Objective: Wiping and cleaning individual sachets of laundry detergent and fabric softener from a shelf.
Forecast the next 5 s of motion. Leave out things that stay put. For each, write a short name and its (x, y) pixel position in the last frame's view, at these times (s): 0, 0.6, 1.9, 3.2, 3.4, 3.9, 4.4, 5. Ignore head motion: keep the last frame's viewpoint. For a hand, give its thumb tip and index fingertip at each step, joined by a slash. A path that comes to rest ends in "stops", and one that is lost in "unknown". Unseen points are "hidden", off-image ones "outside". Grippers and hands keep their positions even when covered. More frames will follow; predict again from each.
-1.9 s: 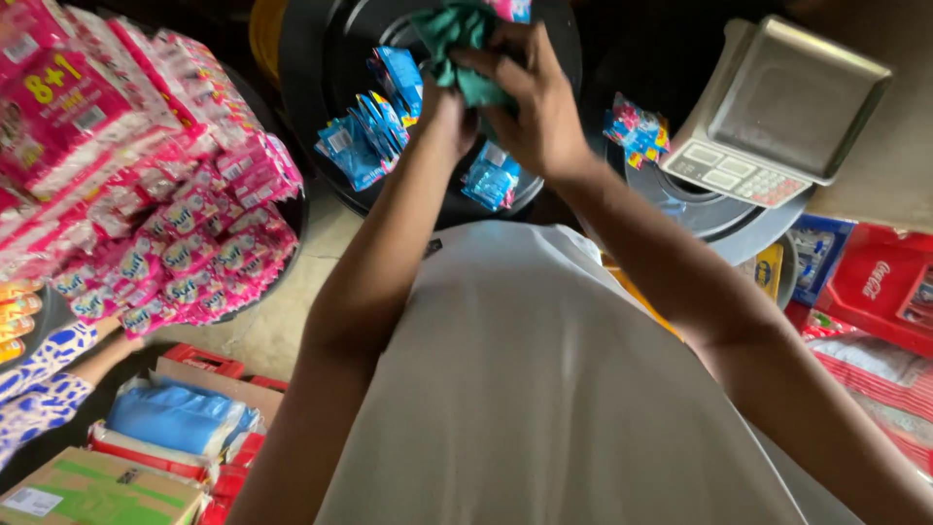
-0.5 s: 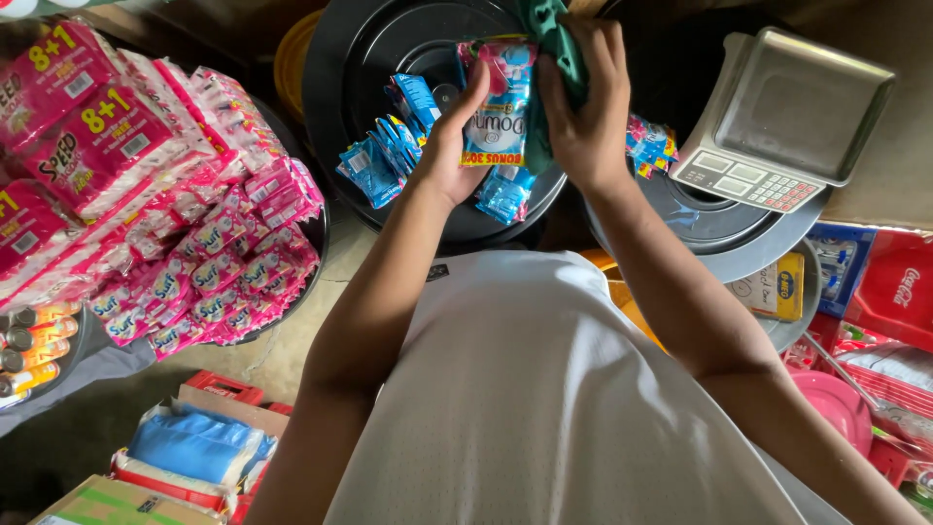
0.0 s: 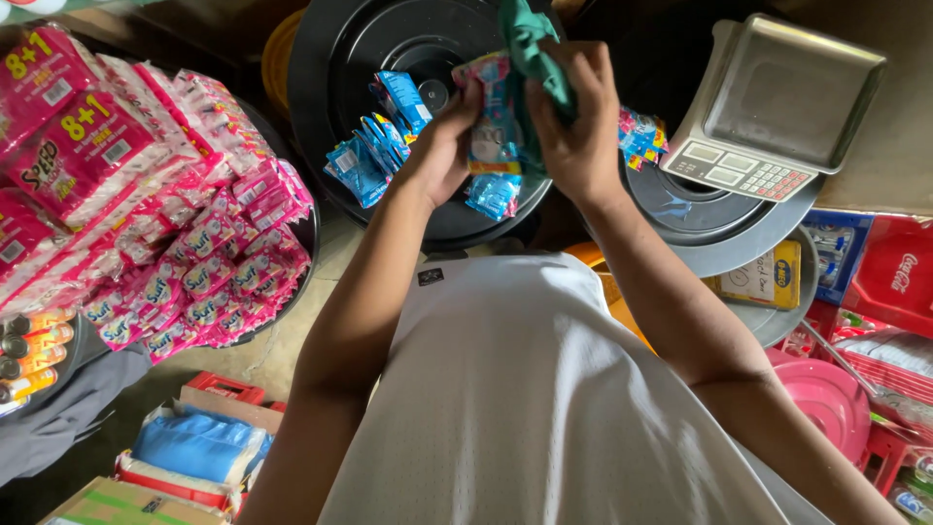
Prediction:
green cloth: (535, 61) (720, 251) (664, 223) (632, 179) (630, 179) (592, 127) (446, 165) (512, 113)
bundle of blue Downy sachets: (493, 117) (459, 176) (480, 188) (495, 185) (494, 179) (510, 154) (456, 99) (468, 142)
left hand: (468, 81)/(503, 74) (434, 152)/(469, 146) (457, 156)/(489, 158) (475, 156)/(510, 157) (475, 148)/(515, 152) (481, 117)/(526, 124) (417, 91)/(473, 81) (446, 117)/(484, 100)
right hand: (538, 85)/(545, 48) (721, 257)/(741, 244) (656, 233)/(661, 210) (631, 193)/(631, 170) (619, 203)/(624, 180) (599, 151)/(602, 121) (481, 185)/(460, 158) (520, 151)/(500, 115)

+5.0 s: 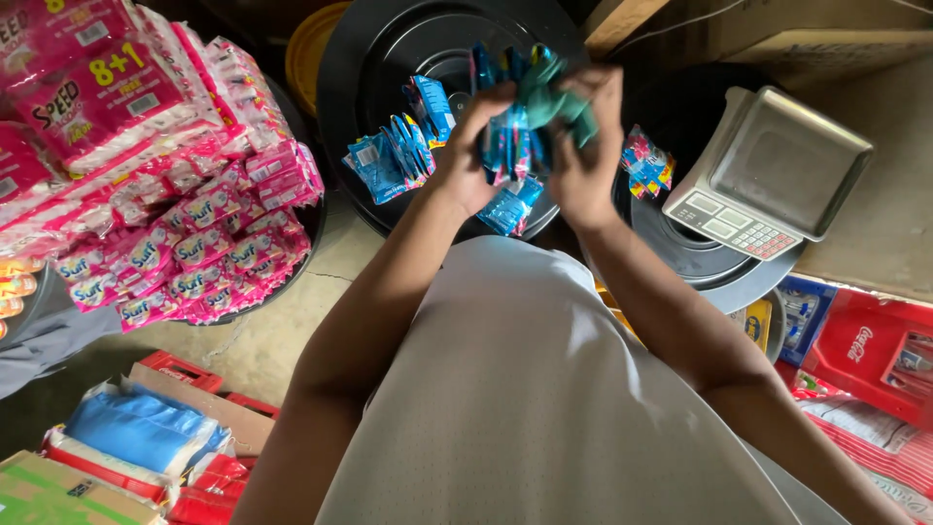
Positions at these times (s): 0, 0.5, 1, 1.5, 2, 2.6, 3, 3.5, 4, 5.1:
green cloth: (554, 99) (631, 75) (685, 34) (680, 75) (592, 83) outside outside outside outside (544, 64)
bundle of blue Downy sachets: (507, 120) (547, 110) (628, 155) (593, 127) (498, 50) outside outside outside outside hidden
bundle of blue Downy sachets: (408, 147) (408, 147) (408, 147) (408, 147) (408, 147) (408, 147) (408, 147) (408, 147) (408, 147) (403, 102)
left hand: (493, 89)/(528, 84) (550, 126)/(541, 30) (598, 256)/(612, 119) (572, 222)/(575, 104) (493, 35)/(505, 32) outside outside outside (409, 52)/(401, 37) (384, 96)/(410, 84)
right hand: (553, 138)/(544, 97) (678, 40)/(625, 8) (669, 97)/(614, 45) (654, 107)/(613, 87) (584, 95)/(589, 65) outside outside outside outside (553, 57)/(549, 47)

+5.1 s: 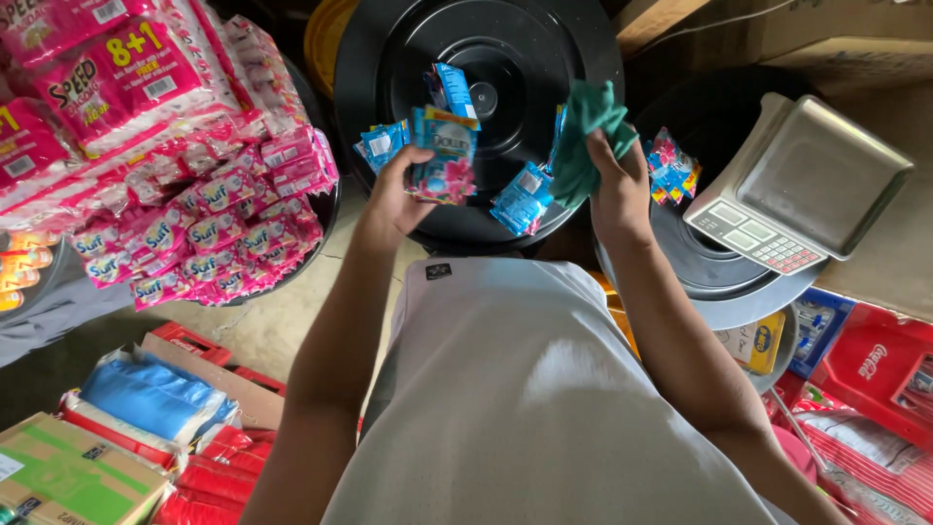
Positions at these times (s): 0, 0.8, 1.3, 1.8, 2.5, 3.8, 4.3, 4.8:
green cloth: (588, 139) (474, 190) (484, 190) (512, 179) (648, 102) (512, 168) (505, 180) (542, 169)
bundle of blue Downy sachets: (443, 153) (504, 167) (525, 180) (540, 175) (557, 173) (532, 144) (540, 153) (537, 194)
left hand: (428, 153)/(452, 139) (462, 103)/(505, 74) (478, 110)/(515, 67) (468, 98)/(513, 59) (497, 110)/(536, 97) (475, 89)/(541, 92) (457, 81)/(536, 93) (458, 77)/(545, 92)
right hand: (597, 134)/(593, 122) (502, 225)/(471, 200) (515, 224)/(481, 206) (547, 230)/(510, 197) (644, 117)/(649, 102) (549, 211)/(532, 188) (532, 217)/(521, 191) (552, 199)/(542, 162)

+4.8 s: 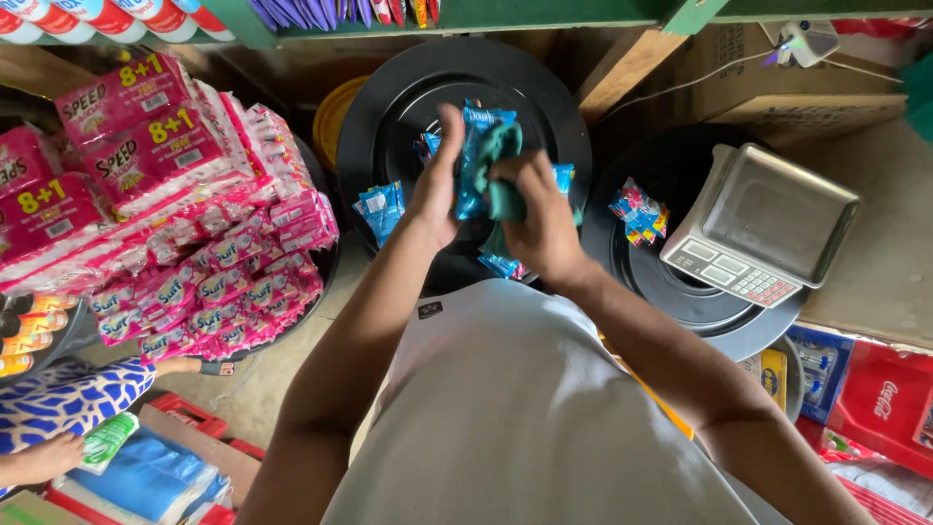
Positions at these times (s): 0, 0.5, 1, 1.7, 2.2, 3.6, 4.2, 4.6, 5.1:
green cloth: (503, 172) (514, 139) (534, 129) (590, 195) (577, 234) outside (559, 155) (532, 197) (529, 154)
bundle of blue Downy sachets: (483, 153) (488, 171) (489, 160) (500, 143) (540, 150) outside hidden hidden hidden
bundle of blue Downy sachets: (380, 210) (380, 210) (380, 210) (380, 210) (380, 210) (380, 210) (373, 183) (380, 189) (402, 76)
left hand: (427, 103)/(503, 115) (461, 123)/(497, 102) (439, 117)/(493, 90) (457, 110)/(496, 109) (498, 124)/(518, 131) (488, 90)/(501, 89) (399, 204)/(356, 201) (395, 214)/(393, 210) (425, 157)/(460, 128)
right hand: (515, 199)/(501, 163) (523, 178)/(512, 136) (534, 154)/(528, 121) (628, 153)/(583, 148) (572, 172)/(559, 172) outside (575, 109)/(559, 116) (543, 170)/(521, 175) (535, 122)/(520, 129)

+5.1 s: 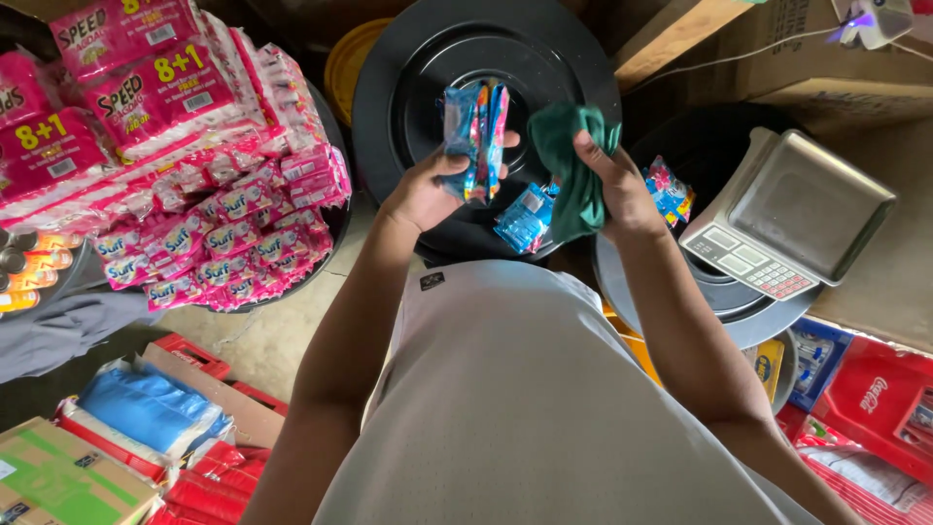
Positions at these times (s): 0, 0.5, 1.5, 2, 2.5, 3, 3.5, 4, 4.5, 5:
green cloth: (571, 163) (594, 194) (619, 157) (621, 120) (553, 94) (575, 93) (538, 118) (526, 158) (564, 135) (590, 102)
bundle of blue Downy sachets: (475, 140) (564, 147) (532, 168) (523, 150) (520, 142) (523, 135) (512, 128) (530, 103) (530, 135) (542, 142)
left hand: (461, 162)/(500, 128) (520, 131)/(531, 83) (534, 149)/(535, 120) (488, 100)/(550, 119) (490, 97)/(532, 95) (503, 95)/(532, 90) (487, 78)/(531, 84) (490, 88)/(544, 107) (515, 110)/(537, 109) (525, 108)/(556, 106)
right hand: (585, 132)/(564, 132) (574, 160)/(576, 112) (575, 171)/(579, 140) (610, 106)/(637, 61) (557, 117)/(569, 74) (556, 121)/(601, 90) (526, 142)/(544, 105) (537, 188)/(524, 152) (561, 145)/(568, 118) (577, 113)/(593, 95)

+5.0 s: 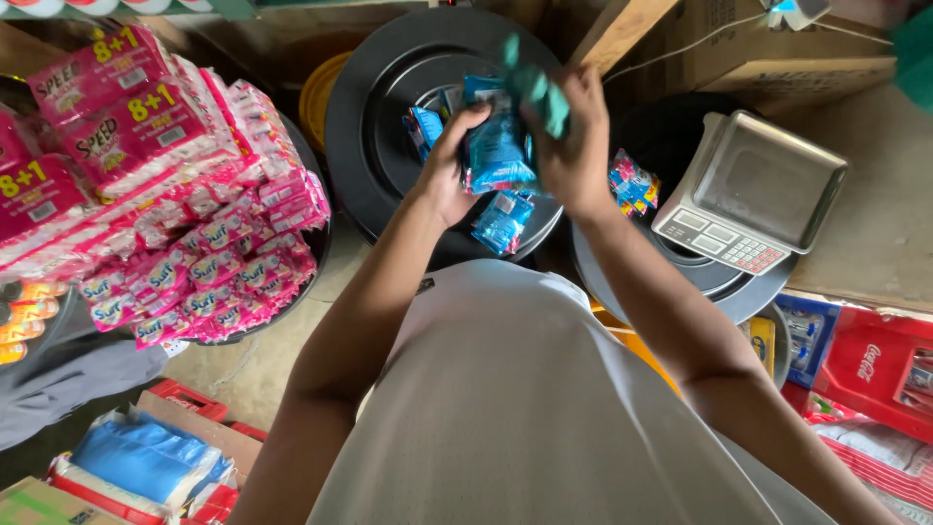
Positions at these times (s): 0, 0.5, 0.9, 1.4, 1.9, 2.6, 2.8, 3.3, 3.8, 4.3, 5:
green cloth: (536, 95) (572, 85) (488, 156) (522, 89) (513, 92) (499, 122) (508, 102) (543, 148) (523, 208) (596, 143) outside
bundle of blue Downy sachets: (497, 139) (499, 139) (475, 142) (487, 146) (470, 142) (443, 129) (449, 126) (429, 106) (472, 131) (551, 71) outside
left hand: (478, 109)/(508, 105) (466, 111)/(501, 107) (451, 104)/(499, 112) (462, 108)/(505, 108) (442, 106)/(489, 100) (416, 94)/(473, 69) (405, 97)/(471, 59) (380, 83)/(438, 59) (430, 104)/(478, 85) (507, 38)/(555, 42) outside
right hand: (526, 107)/(538, 89) (555, 86)/(566, 52) (501, 188)/(490, 153) (516, 97)/(524, 75) (499, 100)/(515, 74) (489, 128)/(506, 105) (495, 125)/(524, 81) (523, 134)/(524, 139) (504, 161)/(494, 186) (577, 91)/(559, 116) outside

